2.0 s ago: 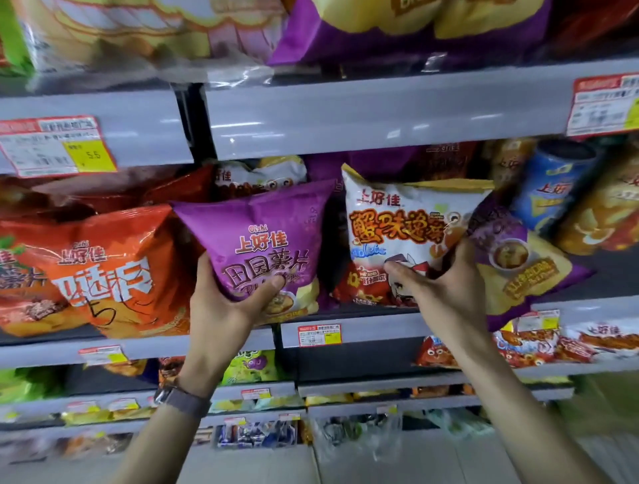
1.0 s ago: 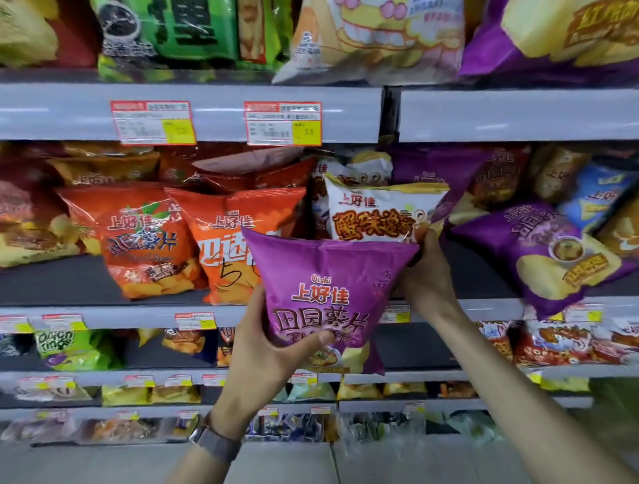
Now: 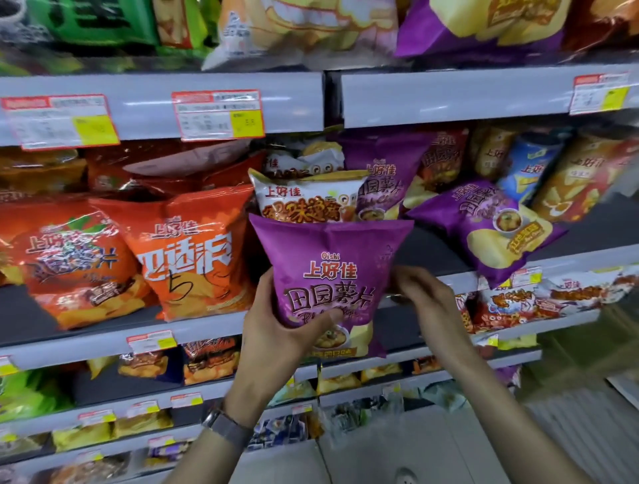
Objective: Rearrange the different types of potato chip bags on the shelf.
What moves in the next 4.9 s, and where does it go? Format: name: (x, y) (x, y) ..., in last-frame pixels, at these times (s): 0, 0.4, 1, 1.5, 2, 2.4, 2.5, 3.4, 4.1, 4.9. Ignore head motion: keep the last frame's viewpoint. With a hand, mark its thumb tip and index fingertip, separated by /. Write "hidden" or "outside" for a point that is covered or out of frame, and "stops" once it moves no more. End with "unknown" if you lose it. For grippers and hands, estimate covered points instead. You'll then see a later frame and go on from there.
small purple potato chip bag: (327, 284) (417, 233) (406, 213) (400, 215) (405, 215) (404, 223) stops
purple braised pork chip bag: (489, 228) (489, 228) (489, 228) (489, 228) (489, 228) (480, 225) (481, 227) (490, 234) (515, 225) (595, 209)
left hand: (339, 314)/(299, 268) (432, 259)/(391, 223) (417, 227)/(373, 213) (412, 229)/(375, 213) (402, 232)/(381, 211) (504, 246)/(477, 219) (517, 240)/(459, 227) (508, 236)/(474, 227) (516, 244)/(491, 210) (617, 246)/(576, 210)
right hand: (396, 279)/(387, 271) (428, 275)/(433, 237) (425, 240)/(442, 208) (420, 240)/(424, 219) (428, 238)/(430, 231) (511, 199)/(507, 189) (520, 196)/(519, 189) (512, 217)/(523, 196) (535, 256)/(554, 233) (637, 247)/(637, 197)

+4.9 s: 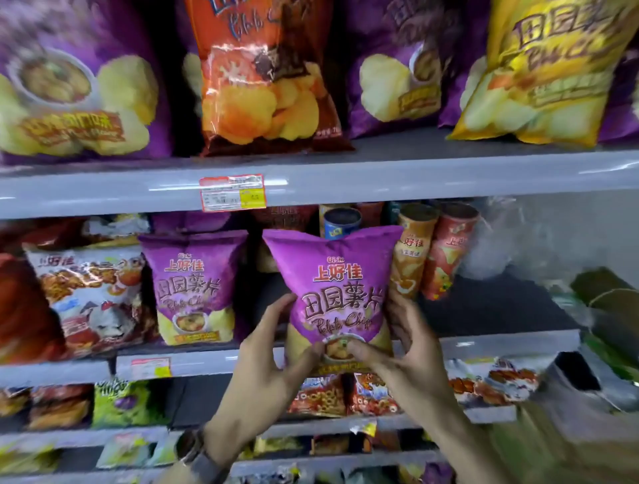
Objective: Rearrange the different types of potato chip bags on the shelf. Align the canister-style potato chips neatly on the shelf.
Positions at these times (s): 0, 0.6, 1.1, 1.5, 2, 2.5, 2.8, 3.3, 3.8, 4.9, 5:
purple braised pork chip bag: (336, 297) (435, 159) (425, 12) (421, 45) (425, 39) (413, 116) stops
blue chip canister: (341, 223) (341, 223) (341, 223) (341, 223) (341, 223) (341, 223) (341, 223) (340, 253) (314, 256) (287, 255) (287, 255)
orange chip canister: (410, 250) (410, 250) (410, 250) (410, 250) (410, 250) (410, 250) (410, 250) (411, 251) (405, 250) (331, 251) (331, 251)
left hand: (322, 343)/(301, 297) (426, 244)/(380, 153) (407, 36)/outside (412, 70)/(383, 6) (408, 105)/(374, 0) (405, 284)/(386, 252) (353, 305)/(342, 281) (350, 295)/(330, 270) (328, 294)/(310, 278) (301, 289)/(274, 272) (301, 289)/(275, 271)
right hand: (348, 347)/(376, 288) (481, 235)/(544, 147) (461, 24)/outside (467, 64)/(486, 25) (475, 98)/(506, 32) (463, 266)/(457, 238) (425, 294)/(428, 277) (406, 287)/(419, 270) (390, 283)/(419, 270) (381, 274)/(397, 260) (422, 270)/(443, 263)

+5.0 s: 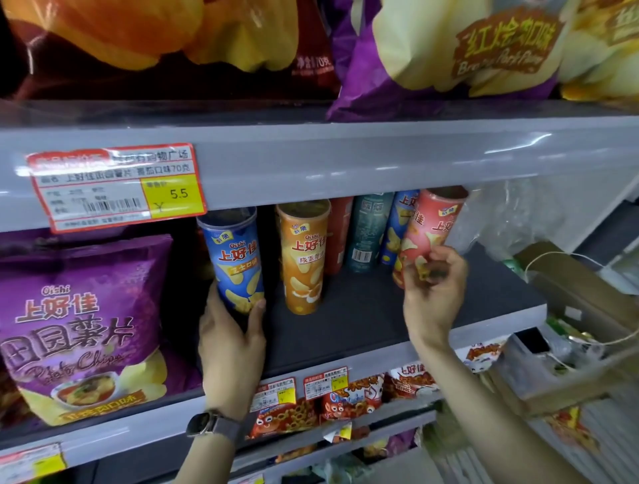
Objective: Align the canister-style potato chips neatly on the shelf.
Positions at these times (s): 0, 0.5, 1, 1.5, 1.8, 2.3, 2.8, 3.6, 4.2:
blue chip canister: (235, 259) (234, 257) (235, 255) (235, 255) (233, 259) (374, 276) (431, 240) (426, 237) (424, 235)
red chip canister: (426, 234) (408, 240) (346, 242) (347, 240) (346, 246) stops
left hand: (258, 303)/(219, 282) (260, 303)/(222, 283) (259, 305)/(218, 284) (259, 302)/(218, 282) (259, 311)/(218, 284) (351, 334)/(332, 284) (321, 307)/(283, 277) (303, 303)/(284, 274) (308, 304)/(293, 280)
right hand: (406, 264)/(431, 253) (380, 277)/(408, 258) (324, 289)/(345, 263) (329, 291)/(349, 262) (345, 299)/(366, 273) (345, 325)/(365, 300) (413, 270)/(427, 262) (409, 275)/(424, 259) (410, 278)/(422, 266)

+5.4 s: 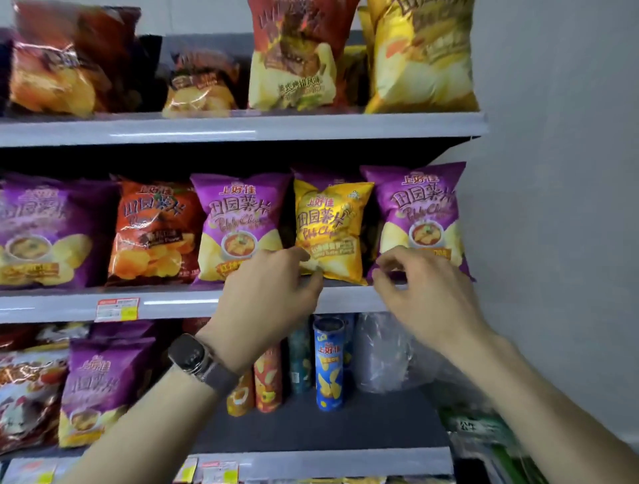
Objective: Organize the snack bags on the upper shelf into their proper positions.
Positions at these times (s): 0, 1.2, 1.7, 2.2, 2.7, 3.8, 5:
yellow honey butter chip bag: (332, 228) (344, 222) (316, 214) (338, 228) (464, 223) (432, 228) (400, 225)
purple braised pork chip bag: (419, 220) (453, 208) (397, 209) (372, 217) (341, 220) stops
left hand: (321, 270)/(309, 256) (370, 215)/(307, 179) (344, 197)/(290, 169) (369, 213)/(306, 170) (507, 194)/(425, 164) (424, 240)/(407, 226) (137, 245)/(115, 207)
right hand: (376, 269)/(378, 261) (457, 233)/(466, 218) (399, 232)/(416, 211) (362, 231)/(384, 214) (463, 245)/(457, 214) (452, 252)/(463, 230) (214, 235)/(279, 206)

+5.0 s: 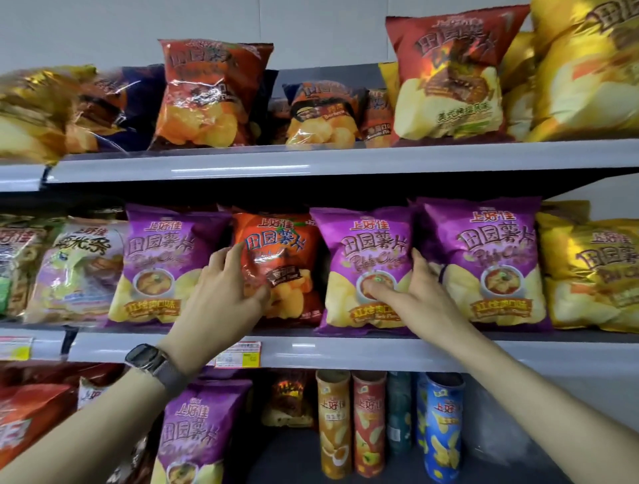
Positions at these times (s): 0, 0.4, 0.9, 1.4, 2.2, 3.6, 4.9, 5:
purple braised pork chip bag: (367, 267) (358, 270) (361, 267) (345, 266) stops
red-orange tomato chip bag: (278, 264) (271, 267) (272, 264) (260, 248) (250, 259) (264, 268) (172, 252) (171, 253)
purple braised pork chip bag: (165, 264) (165, 264) (165, 264) (165, 264) (184, 263) (269, 266) stops
left hand: (267, 286)/(242, 243) (264, 279)/(236, 257) (273, 279)/(243, 250) (250, 249)/(224, 227) (155, 259)/(139, 259) (194, 253)/(196, 247) (152, 272)/(151, 256) (152, 272)/(142, 245)
right hand: (361, 279)/(409, 244) (344, 282)/(393, 258) (354, 285)/(397, 262) (274, 279)/(308, 239) (232, 265)/(259, 246) (240, 276)/(277, 248) (128, 300)/(180, 259) (129, 304)/(175, 265)

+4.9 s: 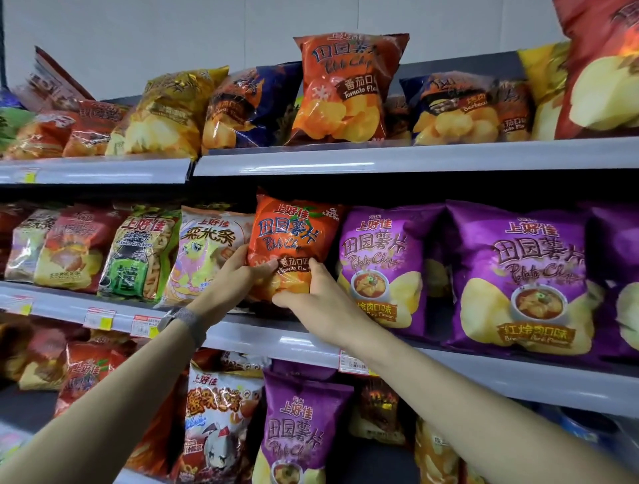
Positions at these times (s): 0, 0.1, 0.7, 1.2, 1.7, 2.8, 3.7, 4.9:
green prawn cracker bag: (142, 254) (142, 254) (142, 254) (142, 254) (142, 254) (134, 249) (44, 240) (173, 240)
white corn stick bag with cartoon pony: (205, 256) (205, 256) (205, 256) (205, 256) (185, 251) (161, 245) (128, 249) (105, 250)
left hand: (276, 266)/(273, 250) (276, 266)/(263, 239) (284, 283)/(266, 261) (233, 299)/(235, 291) (122, 263)/(126, 240) (129, 238)/(140, 237) (33, 233)/(42, 230) (150, 239)/(168, 226)
right hand: (272, 292)/(307, 255) (273, 296)/(302, 261) (296, 322)/(310, 265) (245, 295)/(254, 274) (175, 275)/(230, 228) (143, 247)/(218, 220) (124, 260)/(179, 231) (172, 245)/(209, 228)

